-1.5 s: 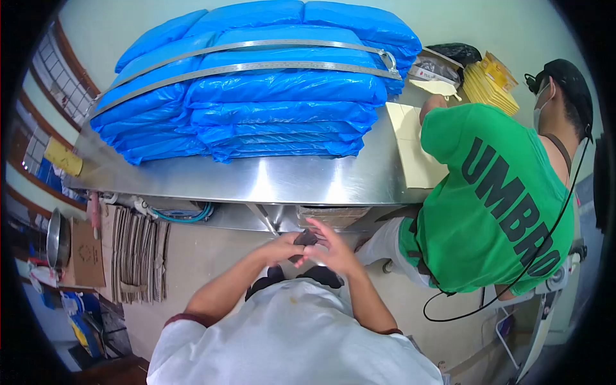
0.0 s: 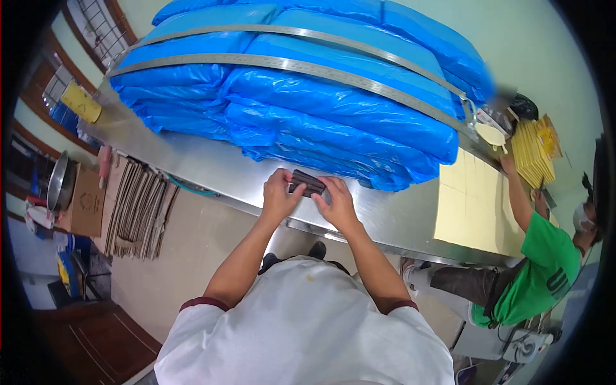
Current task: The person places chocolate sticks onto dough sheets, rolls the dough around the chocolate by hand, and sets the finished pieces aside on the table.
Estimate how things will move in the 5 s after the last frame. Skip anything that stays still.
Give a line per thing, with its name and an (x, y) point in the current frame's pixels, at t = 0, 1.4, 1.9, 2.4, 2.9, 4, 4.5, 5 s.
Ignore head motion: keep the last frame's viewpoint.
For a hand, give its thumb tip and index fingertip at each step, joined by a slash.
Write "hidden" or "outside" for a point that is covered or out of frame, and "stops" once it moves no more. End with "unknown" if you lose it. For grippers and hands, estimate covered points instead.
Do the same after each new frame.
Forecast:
pale yellow dough piece: (453, 173) (453, 173) (453, 173) (448, 162) (469, 177) (414, 220) stops
left hand: (301, 185)/(289, 178) (338, 203)/(338, 204) (336, 203)/(336, 204) (335, 203)/(336, 204) (341, 210)/(343, 207) (402, 251)/(404, 230) (404, 251)/(404, 233) unknown
right hand: (314, 197)/(320, 178) (469, 138)/(470, 136) (445, 149)/(443, 139) (447, 146)/(448, 142) (464, 179)/(465, 172) (421, 201)/(414, 189) (424, 199)/(419, 186) (430, 201)/(425, 188)

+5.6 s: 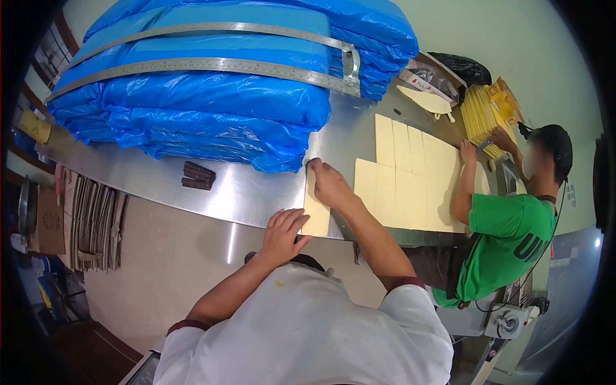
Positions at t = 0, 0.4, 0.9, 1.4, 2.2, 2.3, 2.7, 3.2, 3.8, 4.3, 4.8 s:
right hand: (321, 177)/(314, 161) (335, 177)/(327, 159) (320, 194)/(318, 180) (328, 214)/(328, 202) (322, 235)/(324, 227) (326, 234)/(326, 226) (329, 237)/(328, 229) (324, 237)/(325, 227) (328, 226)/(326, 219) (319, 230)/(315, 222) (316, 229)/(324, 210)

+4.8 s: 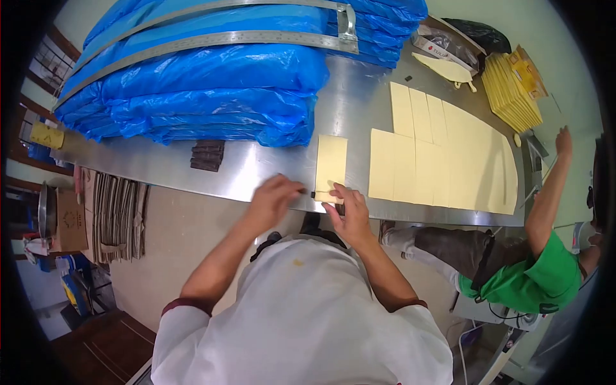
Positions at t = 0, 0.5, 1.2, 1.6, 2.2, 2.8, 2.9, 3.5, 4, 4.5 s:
pale yellow dough piece: (330, 170) (330, 169) (330, 170) (331, 170) (331, 170) (330, 168) (330, 167) (330, 162) (330, 156) (331, 150)
dark chocolate stick: (295, 190) (330, 199) (331, 199) (331, 198) (327, 191) hidden hidden hidden hidden hidden
left hand: (294, 196)/(298, 189) (322, 206)/(324, 195) (321, 205)/(324, 196) (321, 204)/(324, 195) (322, 200)/(322, 190) (325, 193)/(326, 181) (326, 194)/(326, 181) (328, 180)/(326, 165) (329, 168)/(330, 150) (327, 161)/(326, 139)
right hand: (328, 205)/(335, 184) (337, 205)/(340, 193) (339, 206)/(343, 193) (337, 205)/(341, 192) (334, 202)/(334, 189) (336, 196)/(340, 182) (336, 193)/(340, 179) (335, 179)/(335, 168) (337, 167)/(335, 154) (337, 152)/(334, 142)

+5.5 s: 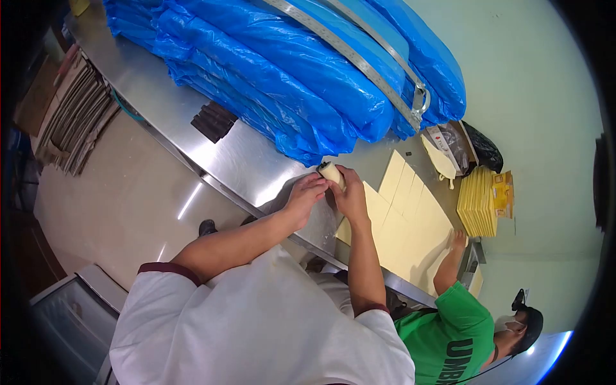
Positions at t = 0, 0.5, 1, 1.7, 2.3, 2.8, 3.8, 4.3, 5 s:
pale yellow dough piece: (331, 175) (332, 171) (331, 186) (332, 194) (336, 193) (327, 199) (327, 200) (319, 204) (326, 199)
left hand: (324, 184)/(320, 175) (326, 182)/(324, 172) (321, 179)/(323, 178) (320, 193)/(324, 182) (333, 195)/(333, 184) (322, 220)/(329, 179) (323, 218)/(333, 173) (321, 218)/(327, 168) (321, 218)/(337, 175)
right hand: (330, 182)/(336, 167) (332, 171)/(335, 158) (333, 185)/(341, 169) (325, 197)/(344, 182) (330, 200)/(348, 181) (328, 199)/(334, 188) (335, 187)/(347, 176) (328, 170)/(343, 160) (336, 200)/(340, 193)

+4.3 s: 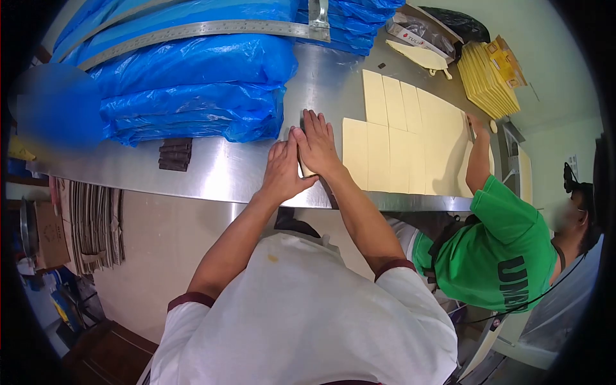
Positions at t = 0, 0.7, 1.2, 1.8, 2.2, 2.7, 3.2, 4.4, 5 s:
left hand: (315, 179)/(291, 130) (313, 180)/(301, 132) (300, 140)/(305, 138) (312, 155)/(309, 141) (315, 159)/(312, 139) (338, 155)/(343, 138) (335, 158)/(343, 135) (305, 181)/(287, 130) (257, 184)/(251, 164)
right hand: (294, 130)/(308, 111) (319, 155)/(320, 145) (315, 179)/(323, 178) (314, 177)/(316, 178) (314, 176)/(315, 179) (326, 170)/(329, 161) (335, 173)/(338, 165) (302, 139)/(319, 109) unknown

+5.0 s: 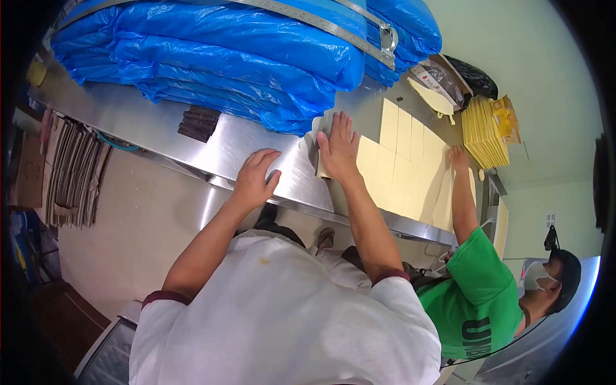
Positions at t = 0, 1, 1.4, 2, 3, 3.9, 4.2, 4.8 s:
pale yellow dough piece: hidden (318, 170) (325, 168) (336, 166) (379, 109) (349, 78) (349, 78) hidden
left hand: (277, 173)/(278, 153) (286, 181)/(288, 157) (311, 186)/(309, 138) (327, 184)/(340, 139) (378, 124)/(372, 85) (390, 126)/(393, 101) (274, 178)/(282, 160) (212, 187)/(214, 178)

